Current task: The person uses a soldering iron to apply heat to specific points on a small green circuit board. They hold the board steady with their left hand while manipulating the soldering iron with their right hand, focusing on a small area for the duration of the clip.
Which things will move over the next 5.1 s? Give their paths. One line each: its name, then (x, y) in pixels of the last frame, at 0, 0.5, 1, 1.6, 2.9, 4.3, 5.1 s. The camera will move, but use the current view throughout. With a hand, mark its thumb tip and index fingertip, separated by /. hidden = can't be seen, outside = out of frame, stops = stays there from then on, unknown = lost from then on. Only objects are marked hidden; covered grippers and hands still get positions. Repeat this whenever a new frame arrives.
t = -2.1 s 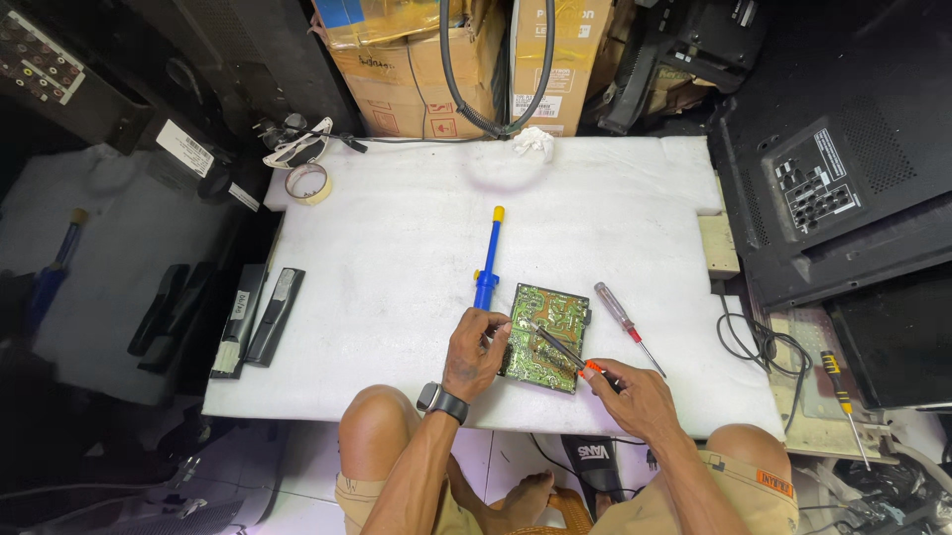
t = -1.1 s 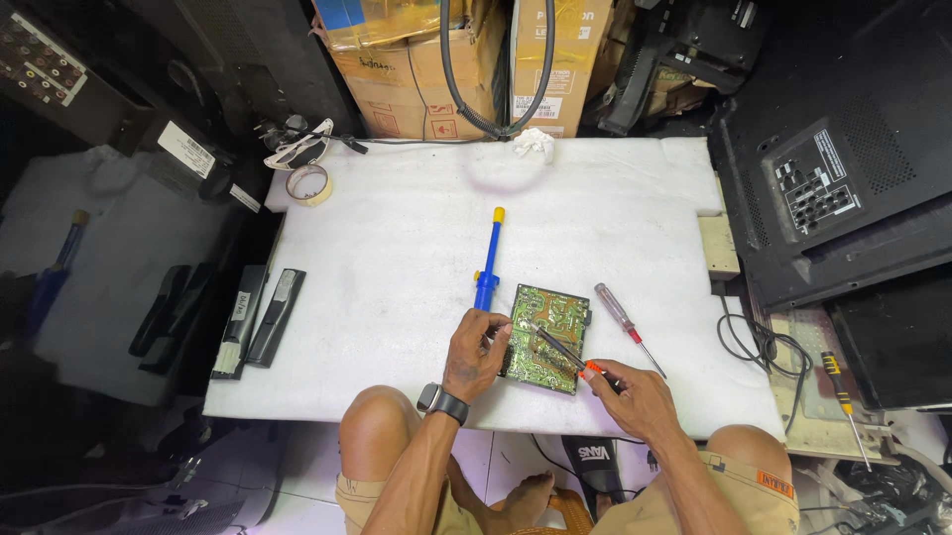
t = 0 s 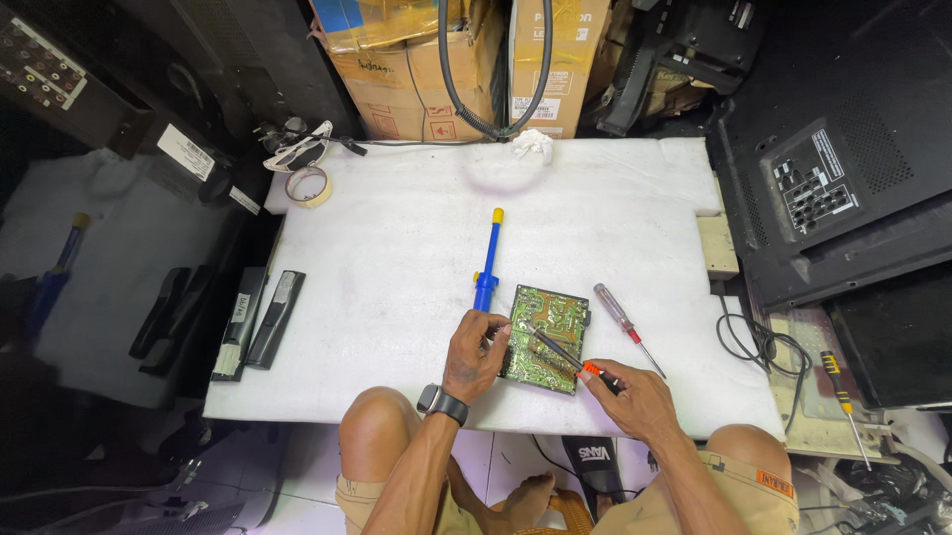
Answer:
right hand: (586, 374)/(587, 368) (585, 376)/(588, 367) (582, 377)/(587, 361) (589, 373)/(590, 358) (582, 382)/(585, 360) (595, 373)/(596, 367) (604, 367)/(587, 378)

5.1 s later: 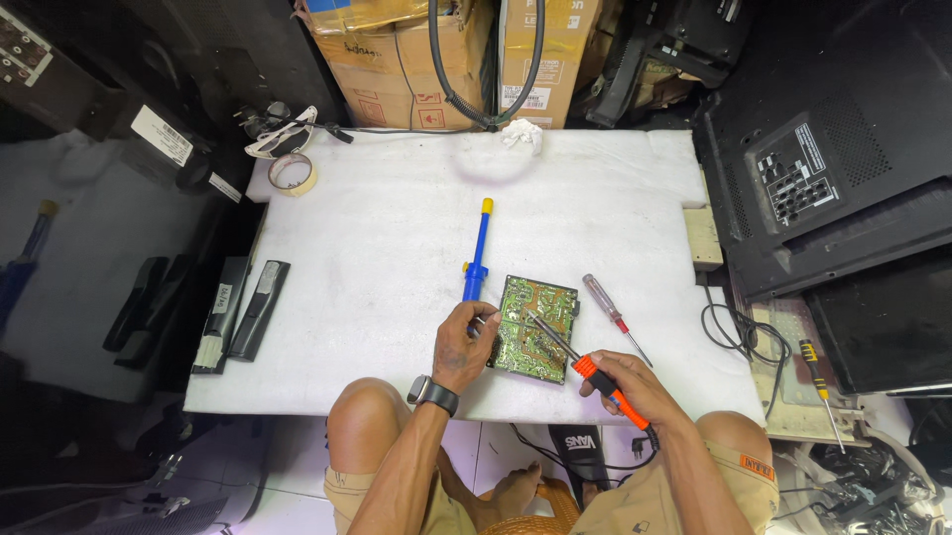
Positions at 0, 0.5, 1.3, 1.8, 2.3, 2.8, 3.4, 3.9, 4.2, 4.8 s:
orange-handled soldering iron: (585, 367) (583, 370) (580, 369) (579, 368) (579, 366) (582, 361) (594, 343) (592, 349) (591, 363) (621, 349)
right hand: (594, 356)/(577, 367) (589, 362)/(573, 368) (588, 361)/(574, 363) (583, 366)/(575, 362) (580, 371)/(581, 358) (582, 368)/(585, 352) (597, 360)/(605, 334) (608, 367)/(592, 359) (607, 396)/(586, 377) (636, 388)/(635, 358)

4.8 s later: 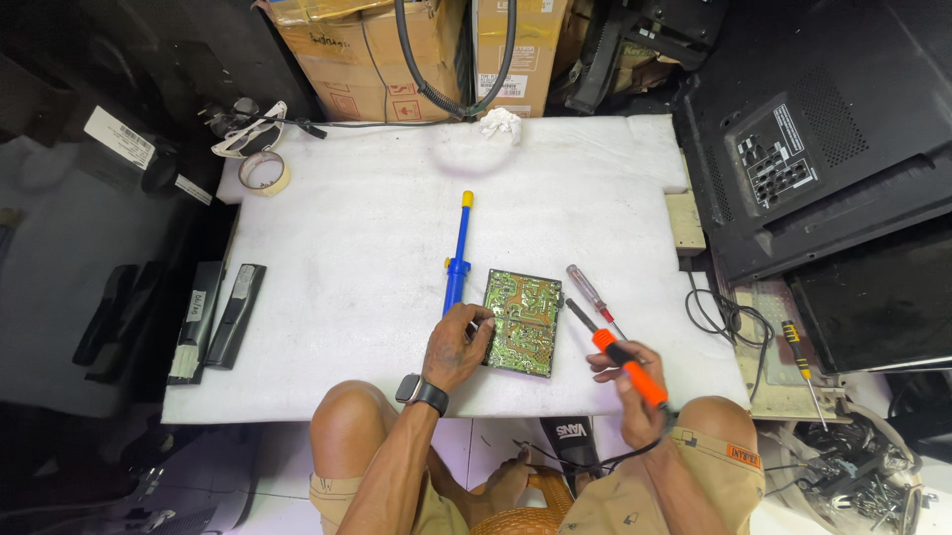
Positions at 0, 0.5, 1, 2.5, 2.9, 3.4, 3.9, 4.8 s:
orange-handled soldering iron: (604, 340) (626, 320) (602, 325) (601, 319) (597, 321) (595, 321) (595, 323) (594, 334)
right hand: (620, 379)/(619, 348) (671, 321)/(652, 312) (636, 324)/(619, 324) (630, 316)/(617, 328) (626, 316)/(615, 327) (624, 317)/(612, 325) (625, 323)/(615, 321) (617, 339)/(613, 334)

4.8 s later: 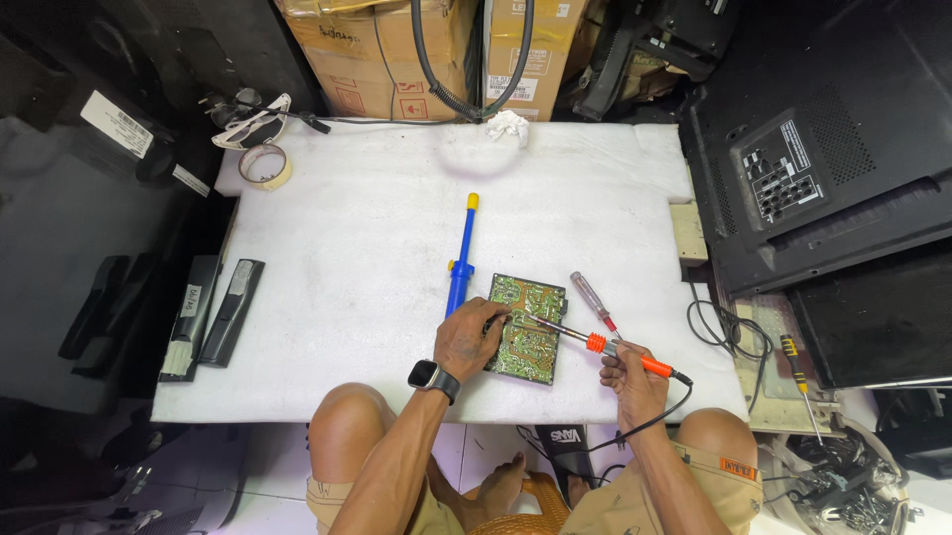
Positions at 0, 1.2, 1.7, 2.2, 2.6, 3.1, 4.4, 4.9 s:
green circuit board: (525, 328) (525, 328) (525, 328) (525, 329) (527, 334) (529, 334) (516, 350) (513, 352)
left hand: (498, 319)/(508, 315) (499, 316)/(504, 311) (499, 318)/(506, 314) (496, 317)/(502, 312) (493, 326)/(498, 321) (488, 337)/(487, 336) (483, 342)/(484, 346) (486, 330)/(489, 332)

